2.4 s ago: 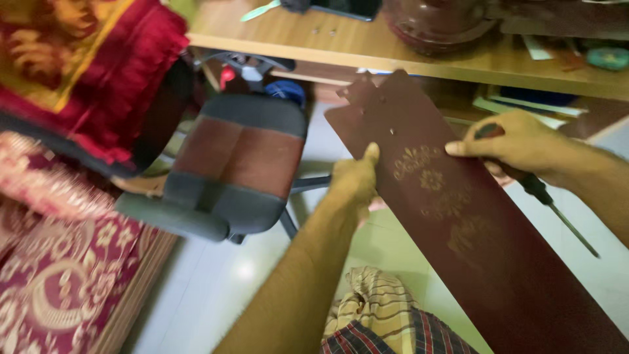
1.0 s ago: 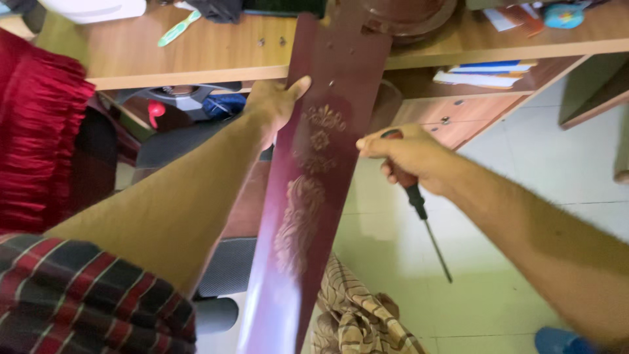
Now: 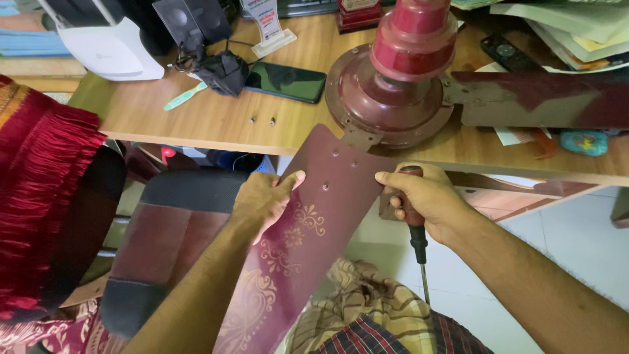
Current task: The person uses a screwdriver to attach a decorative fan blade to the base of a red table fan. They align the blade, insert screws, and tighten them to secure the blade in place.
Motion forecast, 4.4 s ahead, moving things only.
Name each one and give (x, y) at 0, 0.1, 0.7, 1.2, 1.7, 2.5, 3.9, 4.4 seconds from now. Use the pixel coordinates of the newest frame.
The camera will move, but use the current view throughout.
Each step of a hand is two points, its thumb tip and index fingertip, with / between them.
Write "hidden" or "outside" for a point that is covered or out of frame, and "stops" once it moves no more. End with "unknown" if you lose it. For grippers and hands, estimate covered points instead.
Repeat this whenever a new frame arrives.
maroon fan blade with floral pattern: (275, 258) (276, 251) (274, 236) (273, 232) (272, 230) (271, 228) (270, 227) (273, 234)
red-handled screwdriver: (418, 236) (417, 229) (404, 226) (398, 226) (396, 228) (396, 227) (403, 229) (409, 190)
left hand: (302, 174)/(279, 205) (301, 167)/(279, 198) (301, 163)/(280, 191) (300, 160)/(284, 185) (301, 159)/(283, 185) (301, 158)/(285, 184) (302, 160)/(285, 184) (306, 161)/(291, 174)
right hand: (379, 177)/(396, 184) (378, 172)/(395, 180) (372, 171)/(386, 184) (369, 169)/(382, 180) (369, 173)/(379, 186) (370, 172)/(380, 185) (379, 166)/(390, 181) (358, 131)/(366, 141)

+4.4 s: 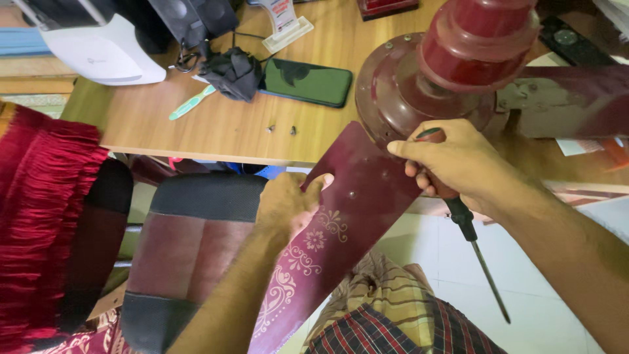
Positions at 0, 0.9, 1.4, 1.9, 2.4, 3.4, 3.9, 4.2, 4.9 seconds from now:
red-handled screwdriver: (462, 218) (410, 79) (348, 97) (349, 105) (288, 112) (474, 194) (459, 200) (460, 200) (466, 193)
small metal screw: (293, 131) (293, 131) hidden hidden hidden (424, 137) (409, 143) stops
right hand: (395, 147)/(406, 158) (311, 104)/(310, 98) (282, 121)/(290, 117) (283, 124)/(293, 122) (294, 112)/(297, 116) (438, 129)/(433, 131) (425, 138)/(421, 140) (423, 138)/(421, 139) (413, 136)/(413, 140)

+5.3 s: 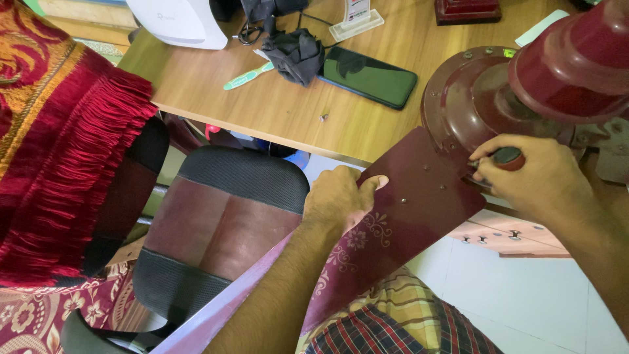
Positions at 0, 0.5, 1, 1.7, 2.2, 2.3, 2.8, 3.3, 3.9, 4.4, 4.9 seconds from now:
red-handled screwdriver: (507, 159) (507, 163) (502, 156) (500, 166) (523, 162) (518, 165) (518, 165) (510, 164) (491, 159) (489, 148) (493, 157)
right hand: (483, 164)/(478, 159) (472, 174)/(482, 164) (466, 166)/(488, 155) (469, 180)/(488, 174) (496, 166)/(496, 156) (490, 167)/(491, 157) (490, 165)/(491, 158) (485, 164)/(487, 157) (474, 170)/(484, 167) (463, 167)/(482, 157) (466, 166)/(500, 173)

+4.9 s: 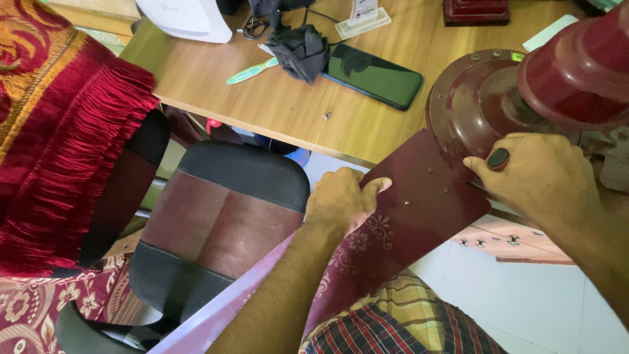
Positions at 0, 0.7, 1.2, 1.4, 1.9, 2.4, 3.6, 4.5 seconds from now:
red-handled screwdriver: (498, 159) (559, 211) (572, 168) (605, 158) outside outside outside outside
right hand: (471, 167)/(504, 175) (571, 177)/(575, 145) outside outside outside outside outside outside

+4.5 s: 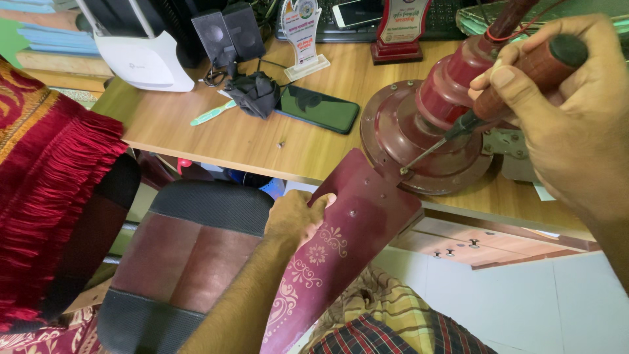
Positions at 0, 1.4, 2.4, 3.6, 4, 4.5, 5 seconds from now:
red-handled screwdriver: (469, 121) (458, 123) (470, 134) (452, 120) (448, 134) (457, 130) (449, 130)
right hand: (502, 70)/(526, 46) (469, 97)/(509, 51) (504, 128)/(498, 99) (472, 108)/(482, 61) (462, 115)/(461, 89) (495, 125)/(477, 95) (467, 114)/(484, 94)

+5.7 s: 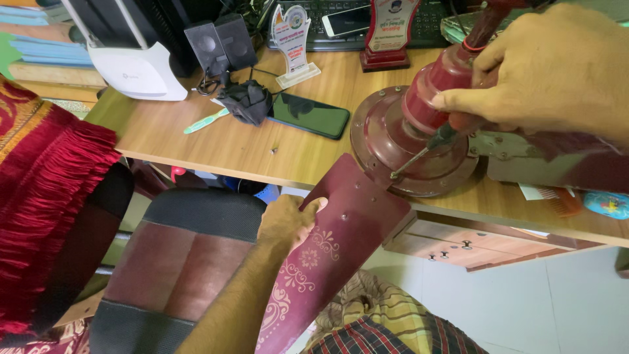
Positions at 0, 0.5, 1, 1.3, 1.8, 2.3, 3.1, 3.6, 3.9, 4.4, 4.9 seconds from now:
red-handled screwdriver: (444, 133) (431, 130) (431, 126) (430, 136) (433, 141) (435, 139) (432, 145) (431, 139) (422, 147) (429, 132) (452, 105)
left hand: (324, 202)/(302, 210) (323, 200)/(303, 215) (324, 201)/(304, 213) (325, 202)/(304, 212) (327, 200)/(306, 212) (325, 202)/(304, 214) (325, 201)/(307, 219) (324, 202)/(304, 217) (326, 202)/(306, 220) (323, 201)/(305, 218) (323, 200)/(307, 224)
right hand: (451, 111)/(489, 96) (460, 127)/(438, 97) (428, 94)/(440, 84) (435, 119)/(443, 96) (440, 132)/(448, 106) (434, 105)/(475, 101) (448, 135)/(452, 93) (445, 138)/(451, 98) (466, 140)/(456, 125) (455, 136)/(450, 112) (476, 103)/(477, 79)

